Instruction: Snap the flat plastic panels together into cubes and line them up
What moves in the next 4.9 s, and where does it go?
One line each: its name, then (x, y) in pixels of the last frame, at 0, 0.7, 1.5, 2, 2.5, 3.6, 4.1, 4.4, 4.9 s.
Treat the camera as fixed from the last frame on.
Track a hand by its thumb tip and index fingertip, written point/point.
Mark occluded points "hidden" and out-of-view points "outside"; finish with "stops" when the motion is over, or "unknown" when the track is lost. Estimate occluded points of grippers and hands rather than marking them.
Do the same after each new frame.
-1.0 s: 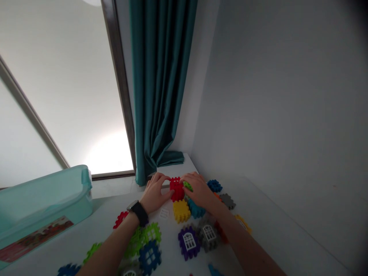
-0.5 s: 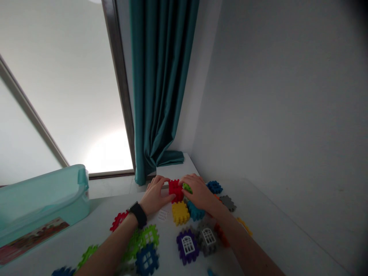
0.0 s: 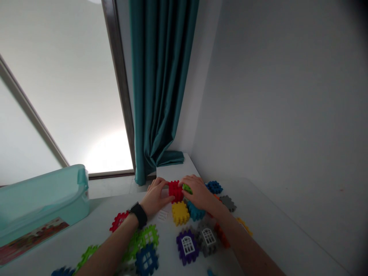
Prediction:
left hand: (173, 197)/(172, 187) (173, 198)/(172, 187) (173, 196)/(172, 187) (173, 197)/(171, 184) (165, 199)/(165, 190) outside/(95, 270) outside outside outside
right hand: (184, 191)/(179, 189) (185, 192)/(180, 190) (185, 192)/(180, 190) (186, 191)/(180, 189) (179, 200)/(175, 200) outside outside outside outside

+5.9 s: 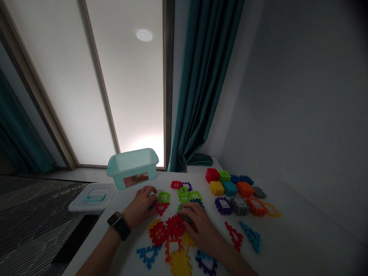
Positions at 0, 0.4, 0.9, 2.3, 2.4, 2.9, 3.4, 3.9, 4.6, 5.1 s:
red triangular panel: (162, 209) (165, 207) (175, 211) (179, 212) (180, 212) (178, 213) (178, 210) (179, 213) (178, 215) (179, 208)
left hand: (153, 207)/(157, 206) (158, 206)/(159, 207) (170, 208)/(168, 210) (176, 221)/(174, 203) (175, 219)/(174, 202) (172, 218)/(174, 201) (170, 213)/(174, 208) (170, 217)/(175, 213) (170, 212)/(173, 211) (172, 212)/(173, 208)
right hand: (186, 224)/(179, 217) (187, 224)/(179, 217) (189, 215)/(182, 207) (188, 217)/(183, 212) (188, 218)/(183, 213) (187, 220)/(182, 215) (185, 223)/(182, 217) (191, 215)/(183, 204) (190, 217)/(185, 218) (190, 215)/(187, 213)

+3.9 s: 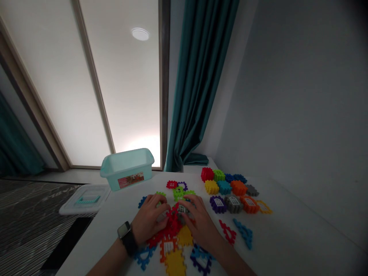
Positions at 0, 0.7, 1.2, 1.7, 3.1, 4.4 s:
red triangular panel: (174, 212) (173, 214) (174, 208) (171, 210) (173, 222) (192, 224)
left hand: (165, 217)/(170, 213) (165, 212)/(168, 211) (167, 212)/(168, 208) (165, 213)/(167, 209) (168, 215)/(174, 214) (188, 242)/(188, 210)
right hand: (186, 214)/(178, 204) (185, 216)/(180, 217) (185, 214)/(182, 212) (181, 221)/(179, 220) (181, 228)/(174, 218) (197, 232)/(192, 215)

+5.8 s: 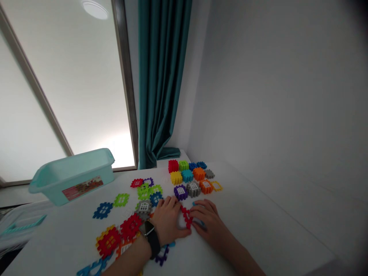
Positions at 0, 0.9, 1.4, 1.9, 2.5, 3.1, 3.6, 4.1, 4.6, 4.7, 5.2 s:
left hand: (190, 233)/(182, 211) (190, 232)/(182, 211) (189, 231)/(182, 211) (188, 231)/(181, 210) (188, 230)/(181, 211) (178, 226)/(177, 208) (138, 221)/(142, 212) (112, 222)/(119, 217) (109, 212)/(115, 201) (108, 212)/(114, 201) (113, 212)/(123, 196)
right hand: (196, 222)/(189, 219) (197, 217)/(191, 214) (196, 219)/(190, 215) (196, 219)/(190, 214) (196, 218)/(189, 213) (193, 216)/(187, 211) (169, 219)/(161, 215) (142, 225)/(135, 221) (144, 230)/(134, 221) stops

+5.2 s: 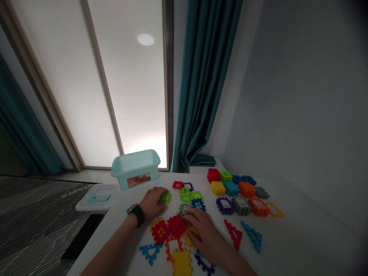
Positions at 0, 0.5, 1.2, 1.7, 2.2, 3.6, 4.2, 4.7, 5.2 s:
lime green window panel: (165, 199) (167, 201) (184, 217) (186, 215) (187, 213) (187, 208) (191, 219) stops
left hand: (161, 206)/(169, 194) (163, 211)/(168, 199) (176, 230)/(182, 214) (175, 215)/(181, 208) (180, 205)/(180, 211) (178, 219)/(183, 201) (183, 209)/(183, 218) (185, 211)/(181, 220) (188, 219)/(188, 213)
right hand: (191, 233)/(181, 221) (191, 235)/(182, 223) (193, 229)/(186, 219) (193, 226)/(190, 216) (195, 215)/(196, 222) (197, 218)/(191, 211) (198, 210)/(200, 218) (195, 213)/(196, 217) (195, 219)/(191, 222)

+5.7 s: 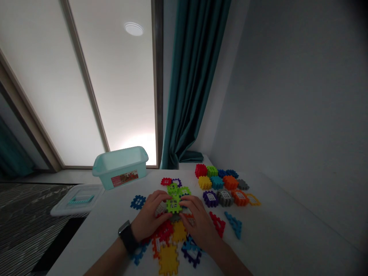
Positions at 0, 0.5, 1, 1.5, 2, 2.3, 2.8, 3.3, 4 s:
lime green window panel: (174, 205) (177, 208) (179, 207) (188, 202) (207, 187) (216, 177) (216, 166) (214, 166) (215, 159)
lime green square panel: (173, 188) (173, 188) (173, 188) (173, 188) hidden hidden hidden hidden (200, 179)
left hand: (171, 214)/(173, 200) (175, 218)/(175, 203) (178, 217)/(176, 203) (186, 211)/(185, 198) (204, 196)/(203, 185) (195, 183)/(197, 179) (197, 189)/(199, 185) (196, 189)/(199, 185) (200, 170)/(199, 175)
right hand: (183, 214)/(178, 207) (181, 217)/(177, 202) (184, 215)/(179, 203) (194, 209)/(190, 202) (212, 196)/(207, 189) (221, 185)/(217, 180) (220, 171)/(218, 168) (219, 170)/(216, 165) (207, 177)/(199, 168)

